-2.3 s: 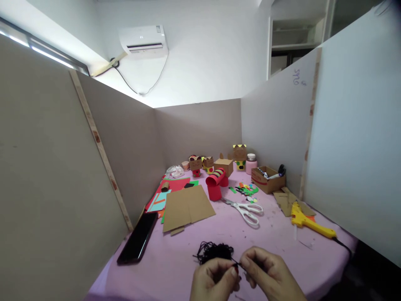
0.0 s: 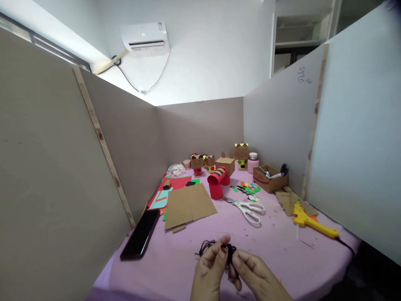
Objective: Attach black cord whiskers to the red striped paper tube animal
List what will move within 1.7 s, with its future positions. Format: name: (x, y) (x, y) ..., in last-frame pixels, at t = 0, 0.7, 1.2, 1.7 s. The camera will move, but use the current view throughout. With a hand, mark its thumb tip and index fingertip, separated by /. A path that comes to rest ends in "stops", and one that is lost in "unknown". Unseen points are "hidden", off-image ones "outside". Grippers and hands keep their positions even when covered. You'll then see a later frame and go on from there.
tangled bundle of black cord: (218, 251) (218, 251) (226, 252) (224, 250)
left hand: (227, 248)/(232, 251) (226, 247)/(222, 255) (219, 245)/(214, 252) (213, 240)/(206, 245)
right hand: (232, 255)/(232, 280) (232, 262)/(234, 281) (234, 261)/(235, 283) (248, 211)/(248, 204)

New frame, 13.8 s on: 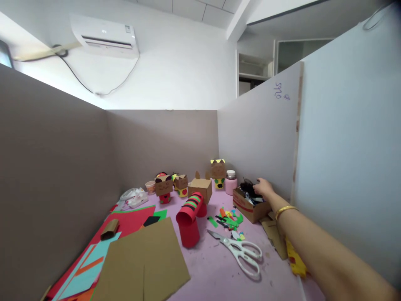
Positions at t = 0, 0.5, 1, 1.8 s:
tangled bundle of black cord: (249, 190) (254, 199) stops
right hand: (251, 180)/(252, 178) outside unknown

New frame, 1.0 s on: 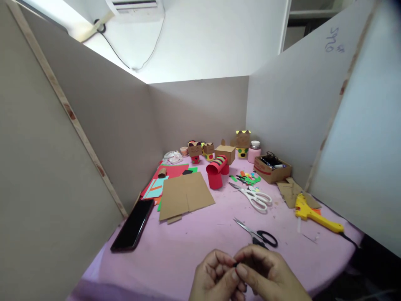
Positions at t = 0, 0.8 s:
small knotted black cord tassel: (237, 268) (238, 289)
left hand: (241, 270)/(233, 268) (241, 287)/(230, 272)
right hand: (235, 267)/(233, 269) (244, 283)/(236, 280)

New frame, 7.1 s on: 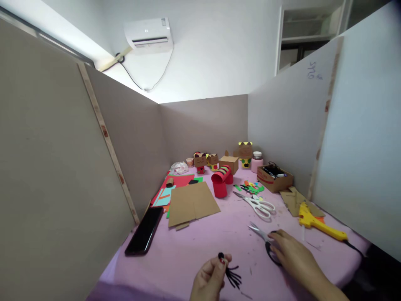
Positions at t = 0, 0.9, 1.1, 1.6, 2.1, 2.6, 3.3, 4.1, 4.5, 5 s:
small knotted black cord tassel: (228, 269) (235, 280) (235, 282) (223, 274) (225, 276) (241, 292) (242, 299) outside (239, 290) (242, 289)
left hand: (224, 261)/(226, 271) (236, 274)/(238, 285) (237, 275)/(237, 290) (227, 263)/(228, 280) (229, 267)/(230, 285) (248, 285)/outside (247, 288)/outside (242, 287)/(240, 295) (235, 277)/(238, 294) (238, 288)/(240, 299)
right hand: (277, 247)/(268, 243) (246, 265)/(247, 278) (249, 260)/(249, 273) (246, 281)/(249, 298) unknown

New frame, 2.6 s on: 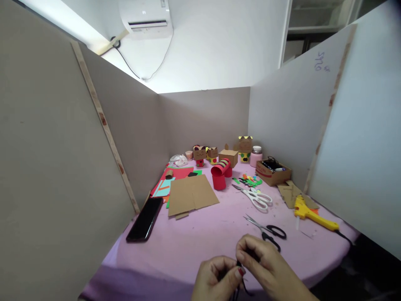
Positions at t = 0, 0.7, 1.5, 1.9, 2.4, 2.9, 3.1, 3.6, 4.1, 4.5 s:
small knotted black cord tassel: (239, 273) (240, 279) (238, 284) (237, 271) (239, 271) (238, 269) (233, 260) (230, 259) (230, 263) (236, 270)
left hand: (246, 267)/(243, 283) (245, 270)/(241, 284) (240, 269)/(237, 276) (234, 260)/(235, 275) (236, 269)/(237, 280) (237, 270)/(235, 286) (232, 266)/(232, 277) (229, 262)/(231, 270) (227, 261)/(228, 278) (233, 267)/(234, 281)
right hand: (236, 252)/(243, 266) (237, 258)/(242, 274) (235, 257)/(241, 274) (237, 256)/(242, 271) (237, 256)/(242, 270) (236, 254)/(240, 269) (238, 256)/(232, 257) (238, 260)/(241, 273) (233, 275)/(234, 289) (236, 262)/(237, 274)

